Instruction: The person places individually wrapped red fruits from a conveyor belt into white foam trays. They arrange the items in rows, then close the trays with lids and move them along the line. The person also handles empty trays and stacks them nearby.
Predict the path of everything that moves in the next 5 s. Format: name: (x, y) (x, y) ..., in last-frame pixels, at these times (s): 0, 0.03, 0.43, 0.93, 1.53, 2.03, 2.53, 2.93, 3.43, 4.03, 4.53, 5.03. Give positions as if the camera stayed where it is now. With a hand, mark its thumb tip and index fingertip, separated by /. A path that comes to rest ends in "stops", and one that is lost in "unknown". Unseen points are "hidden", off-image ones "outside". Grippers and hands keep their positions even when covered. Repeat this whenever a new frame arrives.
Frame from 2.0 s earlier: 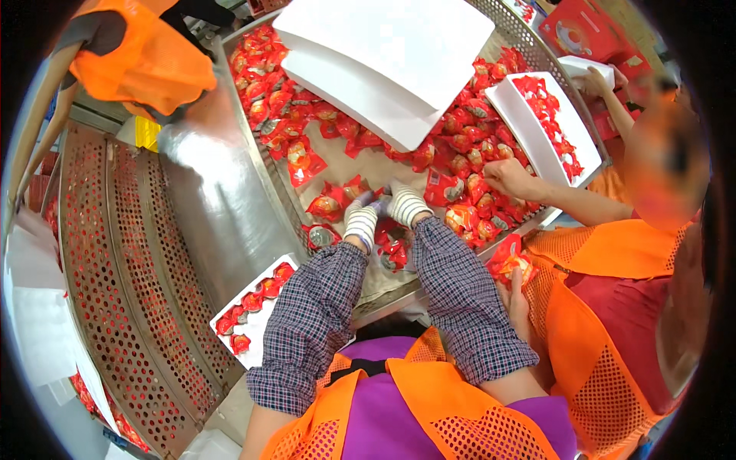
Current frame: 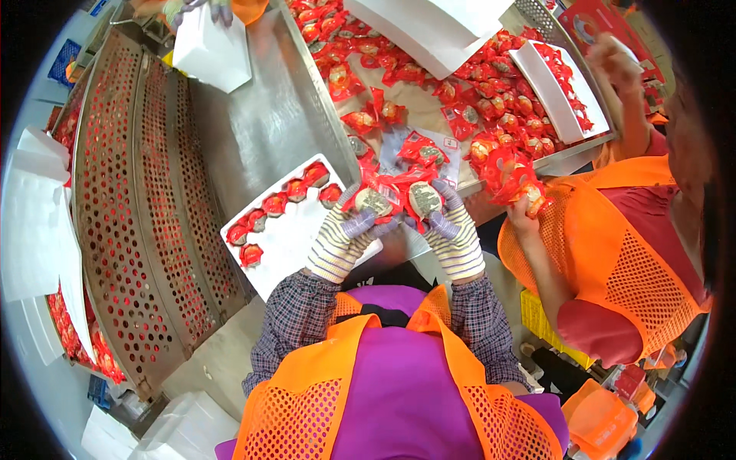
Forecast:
red wrapped fruit packet: (371, 200) (370, 201) (349, 241) (312, 265) (299, 280) (295, 280) (296, 281) (309, 284) hidden hidden hidden hidden
red wrapped fruit packet: (421, 195) (420, 197) (388, 223) (335, 231) (307, 253) (307, 254) (308, 254) (318, 249) (300, 199) (296, 209) hidden hidden
left hand: (373, 213)/(373, 179) (373, 215)/(372, 181) (342, 236)/(345, 213) (294, 243)/(299, 242) (282, 261)/(284, 257) (277, 270)/(266, 263) (281, 268)/(279, 262) (321, 288)/(304, 260) (261, 239)/(259, 231) (287, 232)/(278, 223) (287, 243)/(281, 238) (282, 246)/(277, 242)
right hand: (435, 216)/(433, 182) (434, 218)/(431, 184) (398, 244)/(400, 207) (344, 260)/(336, 238) (314, 256)/(316, 256) (315, 254)/(313, 251) (316, 251)/(313, 250) (327, 248)/(325, 247) (322, 214)/(301, 204) (318, 223)/(299, 210) (319, 214)/(319, 202) (306, 223)/(310, 221)

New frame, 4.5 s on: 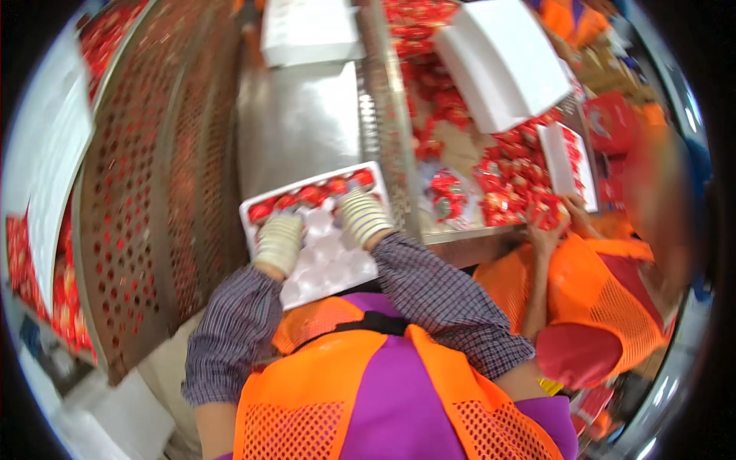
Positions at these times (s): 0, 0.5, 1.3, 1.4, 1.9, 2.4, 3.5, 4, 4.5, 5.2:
red wrapped fruit packet: hidden (410, 143) (410, 143) (410, 143) (397, 128) (422, 164) (258, 281) (273, 245) (283, 267) (306, 244)
red wrapped fruit packet: hidden (432, 145) (432, 145) (426, 140) (442, 136) (467, 168) (327, 214) (319, 219) hidden hidden
left hand: (303, 235)/(297, 228) (295, 237)/(290, 231) (409, 186)/(417, 175) (426, 169)/(430, 164) (409, 144)/(401, 138) (411, 151)/(416, 149) (271, 283)/(255, 267) (294, 264)/(289, 250) (286, 281)/(279, 257) (303, 256)/(303, 224)
right hand: (339, 216)/(341, 204) (331, 220)/(332, 219) (447, 159)/(443, 150) (434, 150)/(428, 140) (455, 135)/(442, 130) (494, 172)/(474, 150) (339, 238)/(330, 214) (321, 218)/(319, 210) (314, 227)/(315, 224) (328, 265)/(331, 239)

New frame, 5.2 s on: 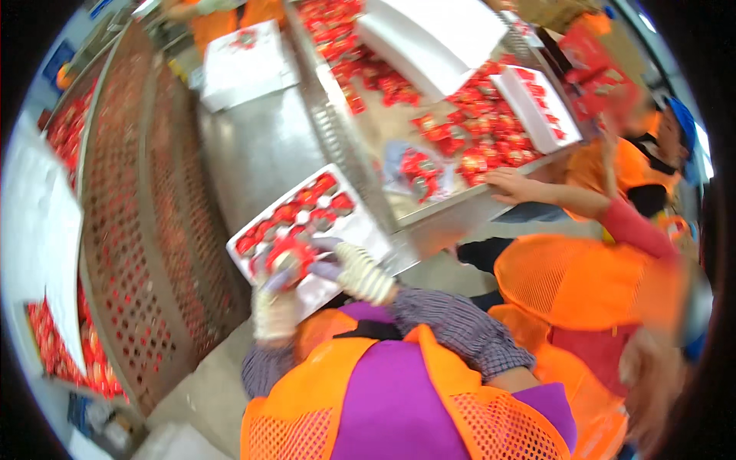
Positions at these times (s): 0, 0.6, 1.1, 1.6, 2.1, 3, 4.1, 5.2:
red wrapped fruit packet: (287, 260) (338, 256) (348, 271) (357, 276) (367, 287) (276, 286) hidden (274, 285)
red wrapped fruit packet: hidden hidden hidden hidden hidden hidden (442, 140) (459, 128)
left hand: (284, 271)/(280, 243) (315, 254)/(321, 241) (348, 259)/(342, 254) (354, 256)/(350, 253) (355, 289)/(368, 287) (283, 296)/(268, 284) (270, 296)/(269, 286) (381, 184)/(380, 166)
right hand: (311, 273)/(311, 249) (352, 266)/(347, 248) (354, 294)/(355, 267) (365, 299)/(371, 266) (372, 298)/(367, 267) (293, 293)/(275, 280) (295, 316)/(285, 298) (448, 142)/(446, 131)

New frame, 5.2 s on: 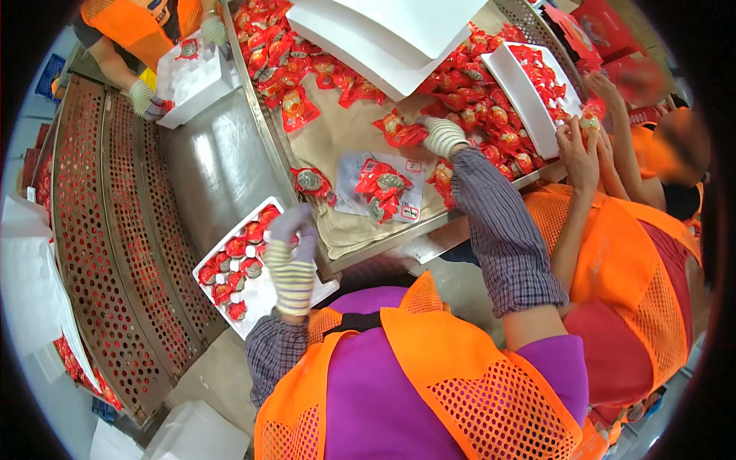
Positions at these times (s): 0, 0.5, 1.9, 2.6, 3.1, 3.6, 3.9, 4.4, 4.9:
red wrapped fruit packet: (435, 124) (392, 192) (251, 396) (249, 392) (311, 380) hidden hidden hidden hidden
left hand: (307, 231)/(303, 212) (404, 210)/(394, 184) (256, 375)/(255, 366) (246, 373)/(257, 354) (325, 371)/(321, 374) (301, 373)/(302, 371) (241, 343)/(238, 334) (222, 311)/(211, 309) (313, 171)/(311, 172)
right hand: (424, 140)/(423, 124) (403, 180)/(393, 172) (283, 392)/(266, 366) (276, 390)/(265, 367) (307, 324)/(304, 309) (314, 318)/(312, 310) (386, 262)/(383, 251) (414, 177)/(420, 166) (440, 165)/(447, 158)

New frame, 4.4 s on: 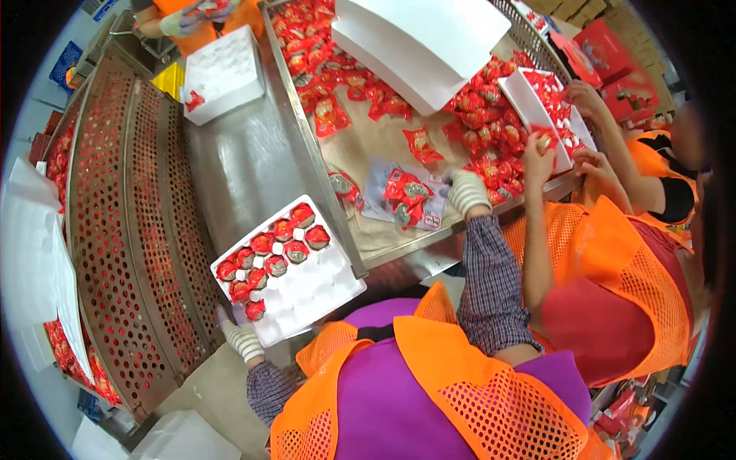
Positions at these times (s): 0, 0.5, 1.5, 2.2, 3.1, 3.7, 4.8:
red wrapped fruit packet: (344, 186) (351, 189) (369, 197) (384, 219) (261, 293) (290, 287) (283, 293)
red wrapped fruit packet: hidden (464, 188) (420, 157) (416, 187) (284, 290) (304, 279) hidden
left hand: (235, 306)/(223, 303) (347, 174)/(344, 176) (351, 183)/(366, 175) (385, 228)/(381, 200) (271, 304)/(260, 285) (293, 293)/(281, 280) (279, 302)/(275, 291)
right hand: (440, 189)/(446, 180) (463, 180)/(469, 175) (433, 178)/(443, 145) (440, 191)/(427, 182) (308, 298)/(291, 284) (305, 286)/(301, 264) (310, 271)/(314, 268)

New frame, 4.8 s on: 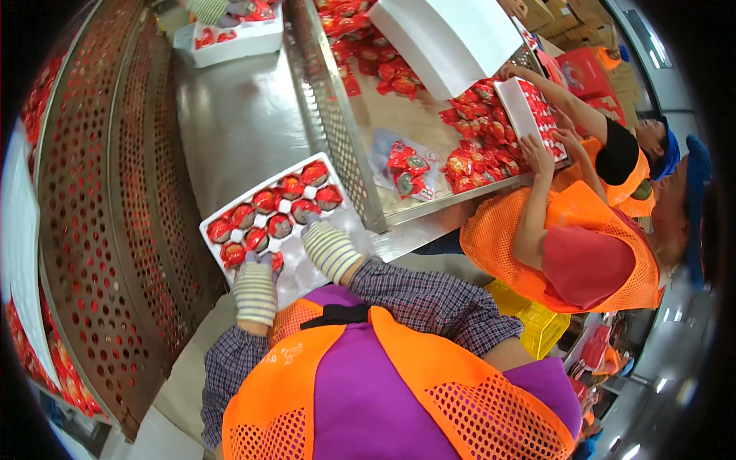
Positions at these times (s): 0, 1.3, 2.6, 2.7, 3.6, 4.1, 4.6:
red wrapped fruit packet: hidden hidden (424, 180) (435, 172) (364, 183) (245, 273) (279, 296)
red wrapped fruit packet: hidden hidden (462, 104) (462, 106) (454, 138) (361, 198) (296, 242)
left hand: (271, 272)/(266, 259) (435, 174)/(433, 171) (433, 183)/(425, 168) (440, 175)/(433, 159) (364, 194)/(344, 170) (251, 271)/(236, 262) (287, 309)/(284, 289)
right hand: (309, 236)/(311, 234) (448, 107)/(452, 105) (453, 116)/(456, 107) (454, 115)/(458, 109) (478, 147)/(463, 123) (363, 214)/(365, 186) (301, 253)/(295, 233)

